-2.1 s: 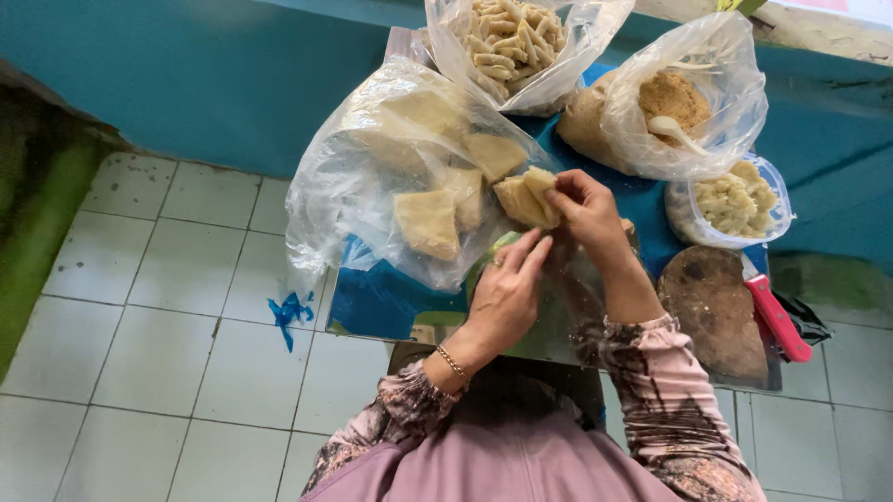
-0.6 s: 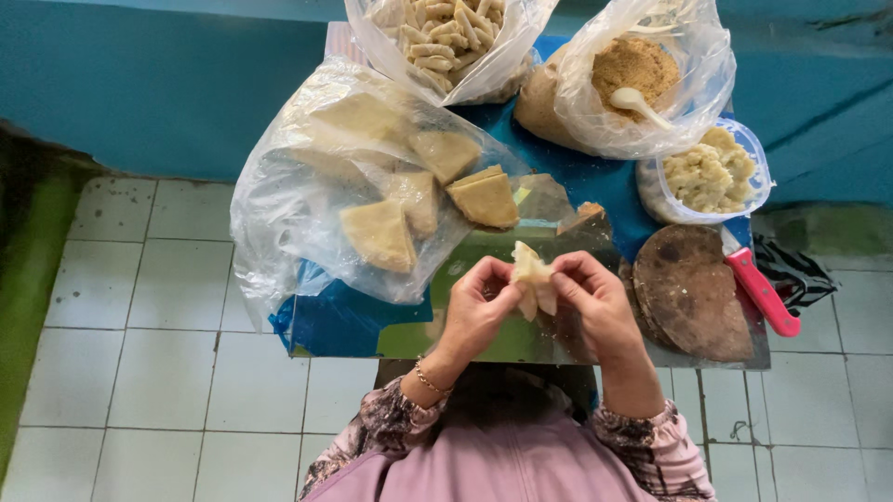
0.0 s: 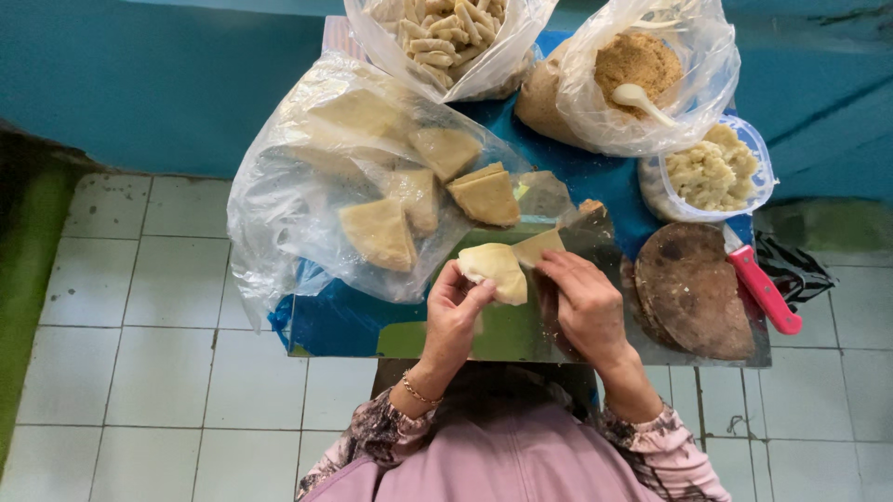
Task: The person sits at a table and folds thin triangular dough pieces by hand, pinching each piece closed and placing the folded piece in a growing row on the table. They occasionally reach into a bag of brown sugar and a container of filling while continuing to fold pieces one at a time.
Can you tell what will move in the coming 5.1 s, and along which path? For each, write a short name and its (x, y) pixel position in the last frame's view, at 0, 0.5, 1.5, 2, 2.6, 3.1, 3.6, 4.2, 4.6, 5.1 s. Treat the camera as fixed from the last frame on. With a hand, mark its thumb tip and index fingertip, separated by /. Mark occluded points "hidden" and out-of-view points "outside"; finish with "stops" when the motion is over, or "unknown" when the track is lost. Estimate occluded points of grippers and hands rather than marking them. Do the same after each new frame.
small stack of triangular dough sheets: (495, 271) (506, 277) (508, 284) (508, 284) (506, 283) (508, 283) (499, 271) (507, 287) (492, 274) (505, 291)
thin triangular dough sheet: (539, 250) (541, 251) (545, 253) (546, 253) (545, 254) (549, 233) stops
thin triangular dough sheet: hidden hidden hidden hidden hidden hidden hidden (534, 287) (539, 271) (547, 249)
left hand: (491, 283)/(488, 272) (505, 291)/(501, 272) (508, 298)/(504, 279) (510, 297)/(504, 278) (507, 298)/(502, 278) (509, 298)/(505, 276) (494, 285)/(504, 284) (501, 296)/(494, 294) (479, 285)/(462, 258) (506, 298)/(499, 274)
right hand: (556, 278)/(545, 261) (560, 247)/(563, 231) (558, 233)/(560, 225) (562, 224)/(562, 219) (553, 235)/(555, 224) (558, 214)/(554, 209) (516, 299)/(519, 280) (548, 283)/(539, 277) (556, 257)/(553, 242) (545, 290)/(549, 269)

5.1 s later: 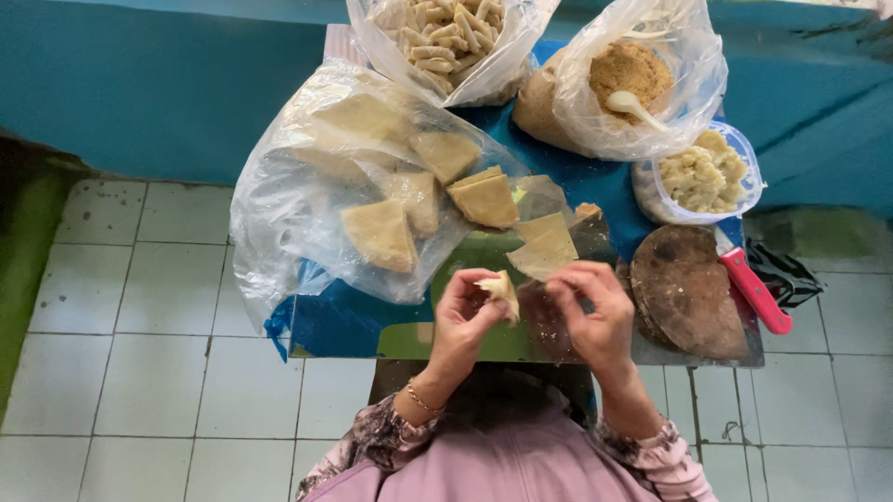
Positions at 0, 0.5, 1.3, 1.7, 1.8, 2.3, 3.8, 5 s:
small stack of triangular dough sheets: (502, 294) (516, 312) (494, 313) (508, 312) (513, 328) (497, 323) (495, 327) (478, 333)
thin triangular dough sheet: hidden hidden hidden hidden hidden (562, 306) (534, 297) (537, 296)
left hand: (503, 301)/(496, 278) (502, 315)/(495, 285) (487, 311)/(477, 267) (516, 322)/(511, 302) (518, 326)/(511, 303) (495, 316)/(485, 290) (496, 315)/(484, 297) (480, 318)/(477, 301)
right hand: (541, 293)/(546, 273) (544, 307)/(537, 302) (549, 307)/(542, 285) (523, 335)/(524, 319) (529, 332)/(526, 323) (583, 296)/(573, 290) (554, 319)/(548, 306) (593, 308)/(598, 296)

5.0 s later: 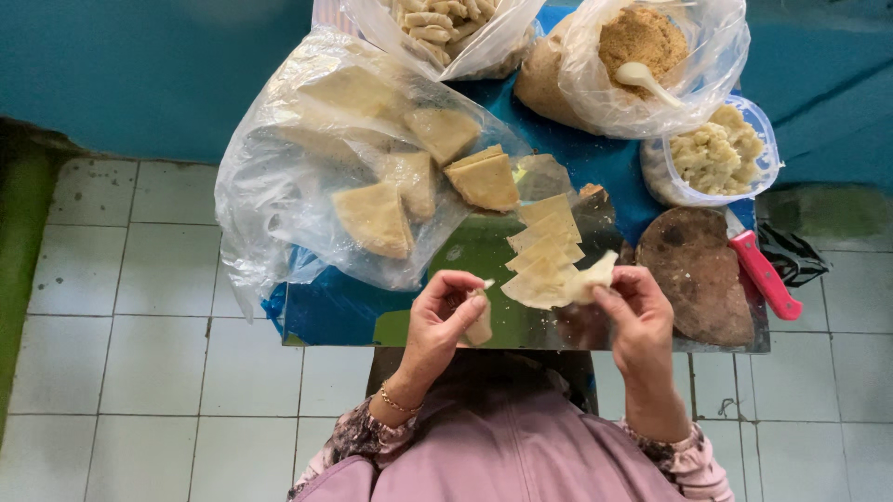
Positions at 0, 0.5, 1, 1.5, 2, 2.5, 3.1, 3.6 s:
small stack of triangular dough sheets: (477, 317) (473, 310) (475, 309) (536, 329) (531, 333) (534, 332) (539, 326) (539, 326)
thin triangular dough sheet: (590, 279) (532, 310) (527, 307) (542, 299) stops
left hand: (480, 301)/(476, 284) (472, 296)/(464, 274) (473, 297)/(465, 275) (517, 334)/(509, 306) (521, 340)/(511, 306) (517, 333)/(523, 318) (506, 334)/(511, 327) (509, 330)/(514, 320)
right hand: (595, 291)/(600, 279) (550, 328)/(543, 313) (552, 316)/(542, 298) (568, 324)/(541, 307) (555, 338)/(553, 317) (547, 323)/(544, 310) (596, 269)/(599, 243) (666, 197)/(689, 176)

